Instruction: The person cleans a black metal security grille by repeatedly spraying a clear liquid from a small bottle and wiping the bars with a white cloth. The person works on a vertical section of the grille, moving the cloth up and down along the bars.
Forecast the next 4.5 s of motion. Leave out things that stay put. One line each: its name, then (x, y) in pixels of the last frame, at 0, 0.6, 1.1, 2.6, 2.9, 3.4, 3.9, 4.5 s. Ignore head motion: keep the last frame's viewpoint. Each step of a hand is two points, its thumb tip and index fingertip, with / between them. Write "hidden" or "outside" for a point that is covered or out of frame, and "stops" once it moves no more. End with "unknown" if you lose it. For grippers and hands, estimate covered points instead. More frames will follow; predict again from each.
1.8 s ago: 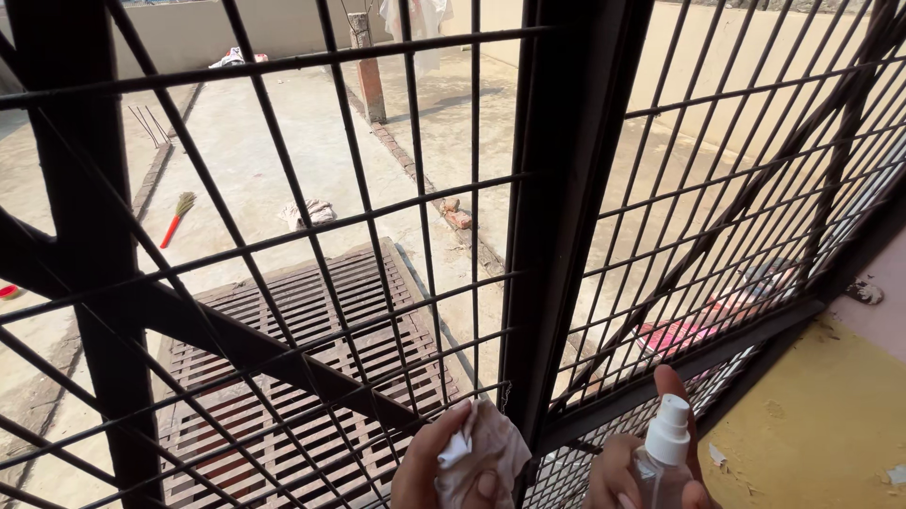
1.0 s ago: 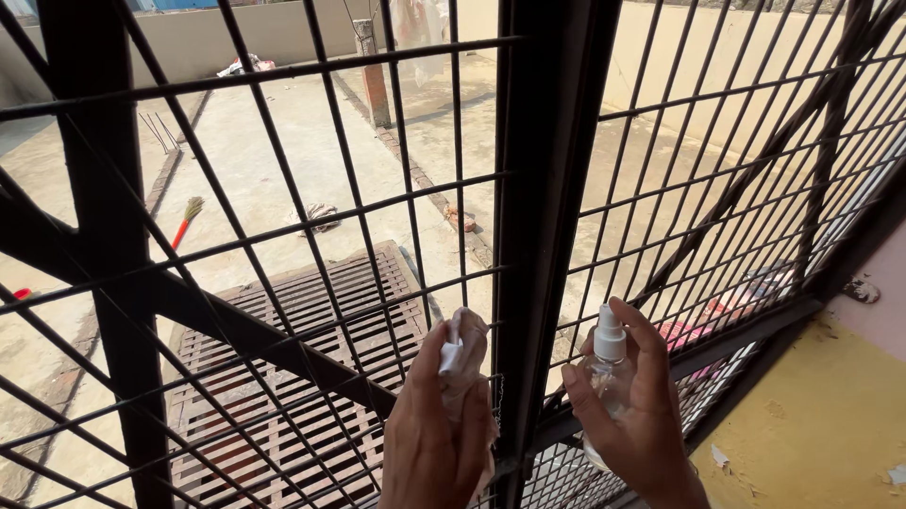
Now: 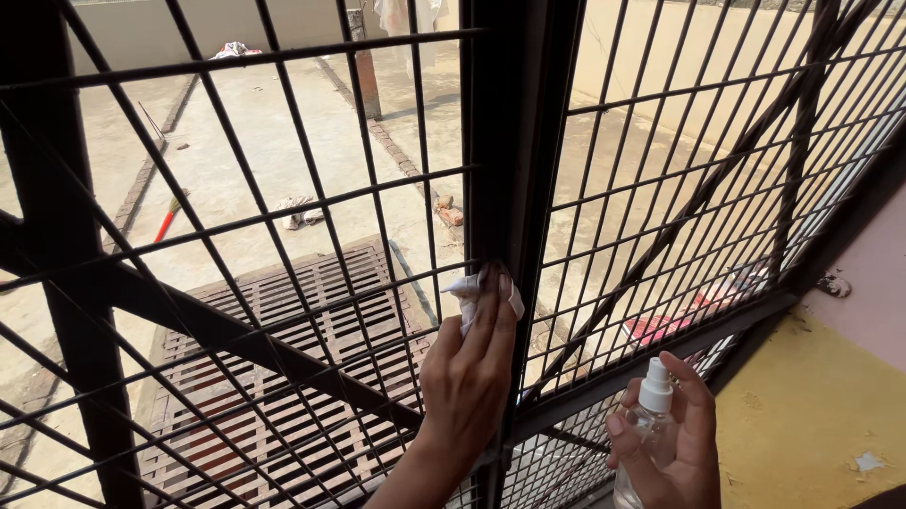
white cloth: (478, 297) (476, 325) (502, 323) (488, 268) (488, 100) (492, 273) (483, 327) (486, 304)
small clear spray bottle: (647, 436) (656, 446) (680, 407) (634, 238) (614, 264) (616, 266) (601, 339) (638, 357)
left hand: (498, 327)/(502, 297) (486, 354)/(496, 307) (509, 334)/(505, 286) (500, 286)/(518, 213) (488, 147)/(489, 51) (496, 313)/(502, 237) (497, 362)/(502, 299) (498, 328)/(512, 277)
right hand: (617, 424)/(665, 360) (622, 437)/(672, 374) (636, 402)/(698, 325) (591, 225)/(657, 112) (569, 254)/(612, 161) (575, 263)/(616, 156) (563, 337)/(588, 253) (601, 349)/(633, 272)

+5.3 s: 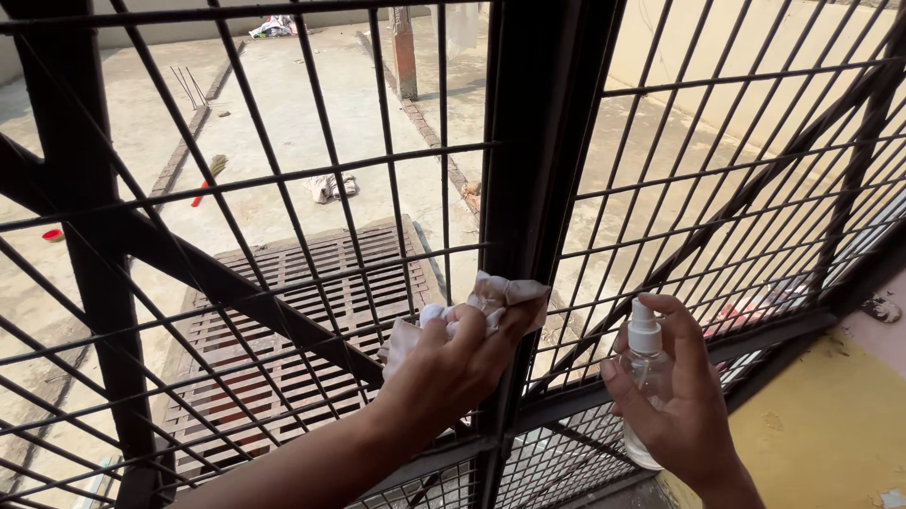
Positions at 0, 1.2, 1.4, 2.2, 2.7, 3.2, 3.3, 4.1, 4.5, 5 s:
white cloth: (481, 311) (489, 339) (488, 390) (478, 396) (484, 413) (487, 354) (499, 301) (482, 388) (479, 389) (485, 423)
small clear spray bottle: (644, 382) (613, 387) (621, 387) (628, 401) (610, 414) (612, 417) (609, 417) (607, 403) (631, 405) (601, 404)
left hand: (480, 343)/(522, 307) (495, 376)/(530, 340) (495, 412)/(531, 381) (482, 415)/(520, 388) (491, 440)/(523, 407) (487, 384)/(528, 356) (491, 347)/(531, 322) (501, 415)/(529, 381) (493, 407)/(519, 375) (484, 453)/(514, 433)
right hand: (609, 369)/(641, 300) (574, 373)/(601, 306) (587, 373)/(619, 301) (596, 388)/(634, 314) (577, 387)/(606, 327) (583, 393)/(630, 329) (580, 394)/(627, 330) (576, 397)/(608, 328) (599, 398)/(641, 330) (575, 395)/(600, 331)

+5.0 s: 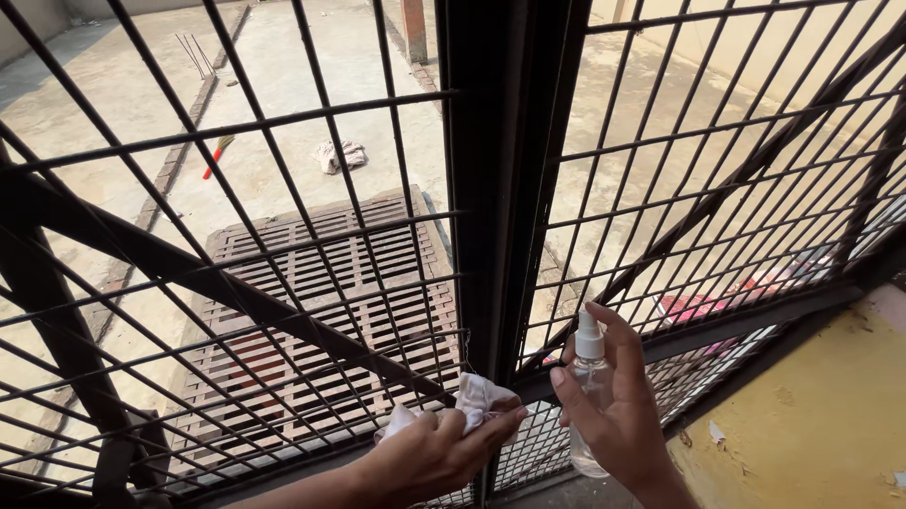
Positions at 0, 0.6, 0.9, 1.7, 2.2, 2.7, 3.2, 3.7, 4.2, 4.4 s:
white cloth: (473, 403) (469, 326) (474, 361) (468, 372) (480, 376) (470, 355) (481, 389) (488, 408) (494, 402) (541, 493)
small clear spray bottle: (590, 390) (589, 401) (580, 396) (574, 402) (606, 431) (617, 437) (608, 431) (616, 440) stops
left hand: (470, 434)/(502, 414) (480, 365)/(505, 344) (482, 395)/(511, 373) (467, 415)/(499, 401) (474, 410)/(514, 401) (475, 391)/(490, 376) (483, 408)/(491, 391) (485, 431)/(501, 419) (490, 435)/(527, 427) outside/(522, 508)
right hand: (563, 379)/(594, 312) (563, 385)/(600, 322) (554, 385)/(590, 323) (545, 390)/(576, 329) (575, 416)/(615, 352) (586, 420)/(626, 356) (579, 420)/(617, 352) (584, 423)/(625, 358) (594, 425)/(636, 359) (591, 428)/(623, 354)

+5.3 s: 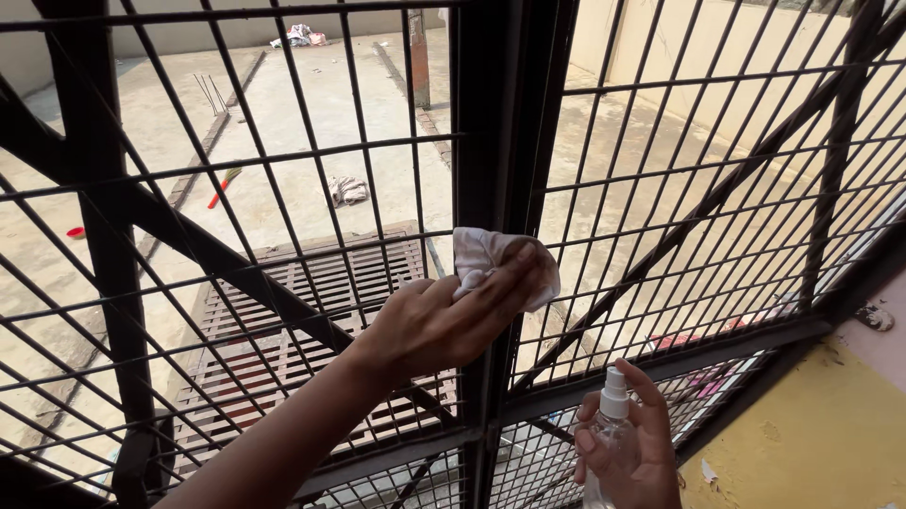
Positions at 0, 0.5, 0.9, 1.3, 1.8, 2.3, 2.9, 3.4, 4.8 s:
white cloth: (495, 264) (491, 180) (517, 92) (485, 82) (493, 107) (495, 287) (480, 255) (470, 242) (521, 248)
small clear spray bottle: (610, 443) (611, 430) (618, 432) (585, 396) (546, 343) (600, 410) (600, 408) (602, 393) (646, 397)
left hand: (495, 301)/(530, 290) (496, 234)/(532, 219) (515, 175)/(558, 151) (495, 162)/(540, 135) (482, 162)/(550, 136) (491, 319)/(526, 306) (486, 305)/(518, 289) (483, 295)/(503, 269) (539, 265)/(526, 218)
right hand: (581, 431)/(617, 364) (582, 425)/(620, 357) (588, 424)/(631, 357) (557, 381)/(601, 310) (516, 325)/(544, 253) (580, 390)/(632, 331) (579, 391)/(632, 329) (580, 375)/(632, 315) (621, 379)/(691, 326)

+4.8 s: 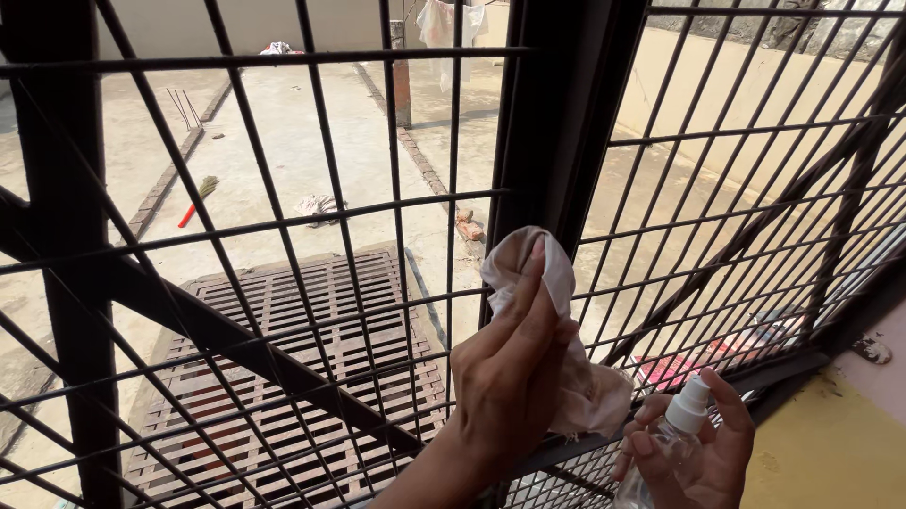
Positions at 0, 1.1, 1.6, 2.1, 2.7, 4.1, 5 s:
white cloth: (545, 304) (516, 303) (508, 384) (506, 410) (519, 436) (505, 443) (493, 456)
small clear spray bottle: (668, 450) (663, 464) (676, 469) (680, 464) (676, 473) (646, 477) (646, 475)
left hand: (564, 321)/(550, 273) (544, 319)/(530, 268) (522, 373)/(512, 328) (518, 405)/(505, 367) (498, 410)/(488, 376) (497, 442)/(488, 413) (505, 471)/(498, 442)
right hand: (641, 430)/(709, 373) (633, 450)/(697, 393) (642, 456)/(704, 404) (641, 453)/(703, 401) (641, 463)/(701, 407) (617, 465)/(671, 407) (619, 462)/(673, 406)

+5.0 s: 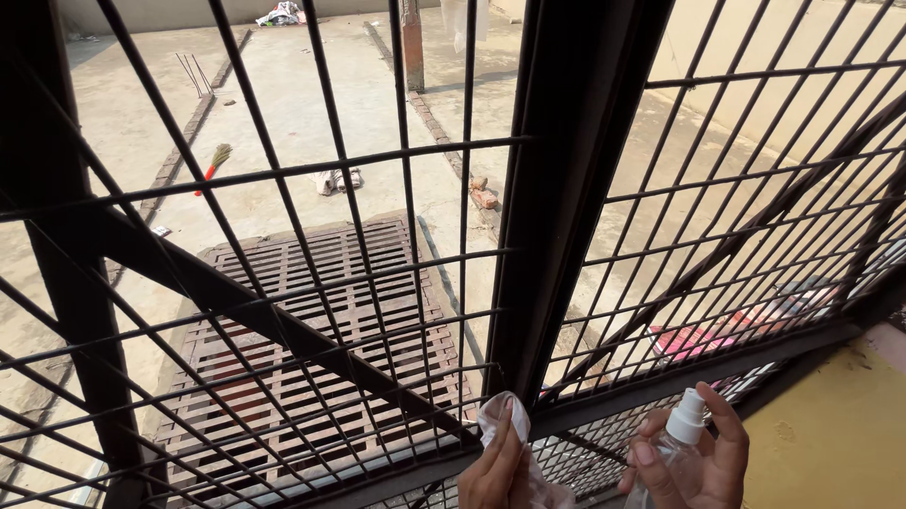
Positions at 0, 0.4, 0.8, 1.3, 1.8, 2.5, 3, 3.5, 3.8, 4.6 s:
white cloth: (510, 431) (500, 459) (495, 434) (505, 415) (511, 389) (519, 343) (529, 351) (535, 351) (539, 266) (556, 280)
small clear spray bottle: (670, 458) (678, 455) (687, 456) (672, 445) (636, 416) (622, 405) (682, 447) (710, 456) (716, 464) (722, 458)
left hand: (521, 446)/(515, 418) (522, 450)/(514, 420) (516, 438)/(507, 409) (530, 419)/(522, 385) (523, 407)/(520, 376) (530, 357)/(536, 305) (527, 383)/(539, 330) (538, 402)/(534, 369) (540, 311)/(567, 254) (570, 346)/(617, 296)
right hand: (641, 444)/(702, 389) (648, 440)/(707, 388) (656, 439)/(719, 391) (640, 433)/(699, 383) (605, 400)/(654, 343) (595, 393)/(642, 322) (648, 426)/(709, 363) (679, 440)/(741, 379) (683, 445)/(744, 383) (683, 441)/(750, 382)

